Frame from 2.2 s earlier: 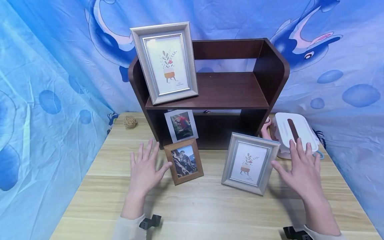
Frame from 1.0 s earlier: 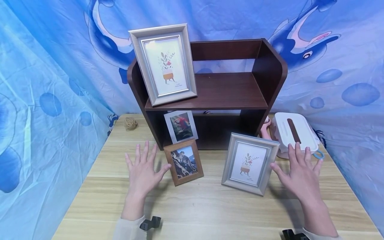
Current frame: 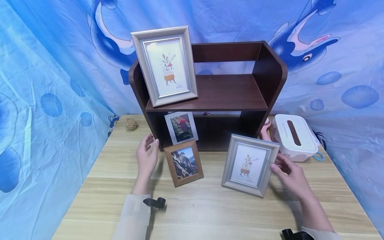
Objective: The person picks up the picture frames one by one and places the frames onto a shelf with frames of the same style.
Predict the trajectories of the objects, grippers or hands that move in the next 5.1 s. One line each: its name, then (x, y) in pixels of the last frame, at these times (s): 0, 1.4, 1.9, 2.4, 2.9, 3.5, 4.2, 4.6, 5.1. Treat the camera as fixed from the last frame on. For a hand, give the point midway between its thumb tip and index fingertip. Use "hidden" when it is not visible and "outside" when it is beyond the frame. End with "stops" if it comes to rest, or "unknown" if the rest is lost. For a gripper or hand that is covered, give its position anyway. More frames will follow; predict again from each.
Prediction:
silver picture frame with plant print: (250, 165) (250, 165) (253, 158) (254, 151) (263, 129) (265, 102) (254, 67) (247, 66) (246, 68)
left hand: (149, 137) (151, 128) stops
right hand: (272, 161) (266, 171) (270, 167) (275, 159) (283, 140) (287, 116) (271, 72) (263, 67) (262, 66)

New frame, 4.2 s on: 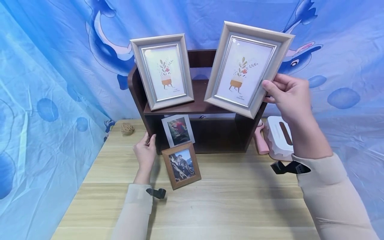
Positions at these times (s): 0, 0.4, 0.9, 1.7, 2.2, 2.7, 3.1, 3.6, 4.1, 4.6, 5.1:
silver picture frame with plant print: (247, 71) (240, 71) (239, 72) (233, 75) stops
left hand: (148, 132) (147, 132) (147, 132) (148, 132) (148, 132) (148, 132) (148, 132) (148, 132) (147, 132) (147, 133) (147, 146)
right hand: (262, 76) (254, 72) (253, 70) (249, 87) (247, 89) (251, 99) (260, 107) (266, 117) (262, 124) (255, 131) (252, 130)

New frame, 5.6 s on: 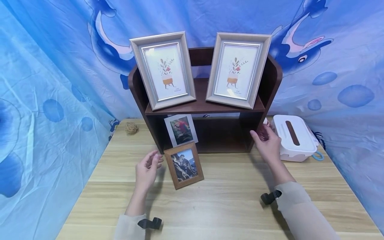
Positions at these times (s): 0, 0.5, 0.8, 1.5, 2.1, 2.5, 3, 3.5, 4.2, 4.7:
small wooden frame with mountain photo: (184, 165) (184, 165) (184, 165) (185, 165) (186, 166) (189, 162) (198, 154) (205, 147) (213, 140) (218, 136)
left hand: (153, 154) (162, 163) (166, 167) (168, 172) (169, 171) (173, 167) (182, 158) (189, 150) (198, 141) (204, 136)

